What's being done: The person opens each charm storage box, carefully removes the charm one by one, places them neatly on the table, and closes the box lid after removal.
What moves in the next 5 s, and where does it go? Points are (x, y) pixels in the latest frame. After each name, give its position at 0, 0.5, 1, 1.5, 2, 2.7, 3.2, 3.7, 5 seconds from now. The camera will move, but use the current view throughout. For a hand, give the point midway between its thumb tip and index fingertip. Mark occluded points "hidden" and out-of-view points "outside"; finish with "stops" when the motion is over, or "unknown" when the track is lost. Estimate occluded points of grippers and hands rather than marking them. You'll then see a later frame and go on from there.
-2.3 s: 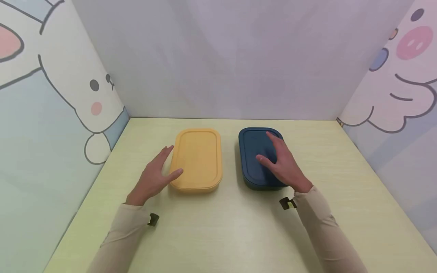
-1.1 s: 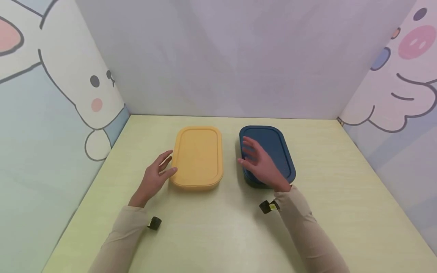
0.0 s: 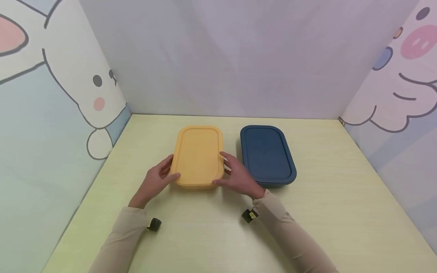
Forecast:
yellow box lid: (198, 155) (198, 154) (198, 155) (198, 153) (196, 149) (190, 145) (188, 140) (191, 136) (195, 153)
left hand: (175, 164) (177, 170) (177, 170) (176, 169) (172, 164) (165, 159) (160, 152) (160, 146) (164, 152)
right hand: (216, 168) (213, 171) (213, 169) (215, 167) (214, 163) (215, 161) (218, 158) (219, 155) (220, 150)

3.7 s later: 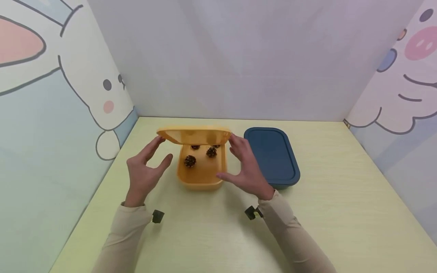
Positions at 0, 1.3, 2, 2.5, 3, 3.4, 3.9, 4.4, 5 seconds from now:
yellow box lid: (195, 136) (198, 153) (173, 158) (149, 162) (148, 165) stops
left hand: (165, 145) (168, 152) (144, 157) (119, 160) (122, 160) (123, 161) (126, 164) (125, 166) (126, 160)
right hand: (221, 154) (223, 150) (224, 154) (229, 160) (234, 164) stops

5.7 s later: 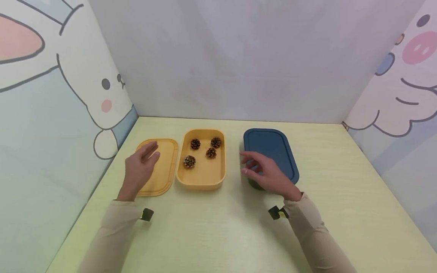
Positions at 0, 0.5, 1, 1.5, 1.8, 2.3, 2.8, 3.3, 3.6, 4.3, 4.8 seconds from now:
dark blue box lid: (270, 156) (270, 156) (270, 156) (270, 156) (270, 156) (269, 158) (269, 157) (270, 157) (270, 156) (272, 150) (282, 140)
left hand: (155, 147) (185, 154) (214, 160) (245, 169) (251, 171) (254, 172) (255, 172) unknown
right hand: (241, 164) (251, 158) (265, 157) (289, 160) (292, 163) (290, 167) (289, 166) (290, 165) (290, 164) (299, 152) (323, 146)

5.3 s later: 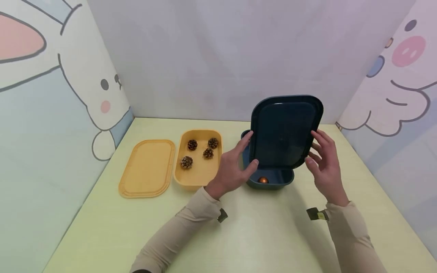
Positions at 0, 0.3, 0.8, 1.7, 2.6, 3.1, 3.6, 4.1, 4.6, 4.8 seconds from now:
dark blue box lid: (285, 133) (281, 139) (279, 150) (322, 151) (317, 156) (312, 160) stops
left hand: (256, 147) (255, 147) (253, 149) (173, 158) (175, 171) (179, 172) stops
right hand: (313, 145) (304, 148) (305, 153) (346, 153) (336, 157) (340, 158) (322, 134) (285, 121) (243, 121) (229, 125)

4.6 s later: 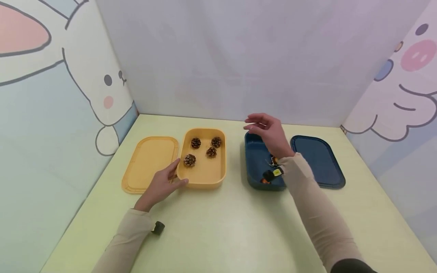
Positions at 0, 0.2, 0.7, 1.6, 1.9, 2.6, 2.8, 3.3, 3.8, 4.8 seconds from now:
small brown pine cone: (211, 152) (211, 152) (211, 152) (209, 153) (209, 153) (209, 153) (209, 154) (204, 174) (199, 194) (194, 200)
right hand: (248, 121) (234, 125) (210, 144) (208, 155) (208, 154) (207, 156) (206, 156) (201, 178) (195, 200) (189, 204)

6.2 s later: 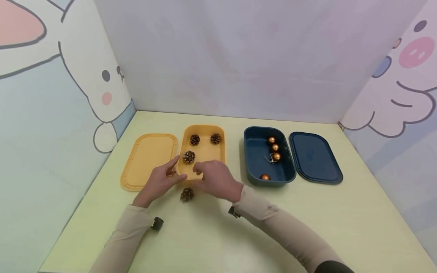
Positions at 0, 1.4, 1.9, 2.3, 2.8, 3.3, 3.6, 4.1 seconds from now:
white-tipped pine cone: (188, 157) (188, 157) (189, 157) (192, 157) (194, 154) (196, 157) (197, 164) (198, 178)
right hand: (191, 180) (188, 156) (186, 157) (189, 156) (193, 153) (193, 158) (193, 165) (193, 185)

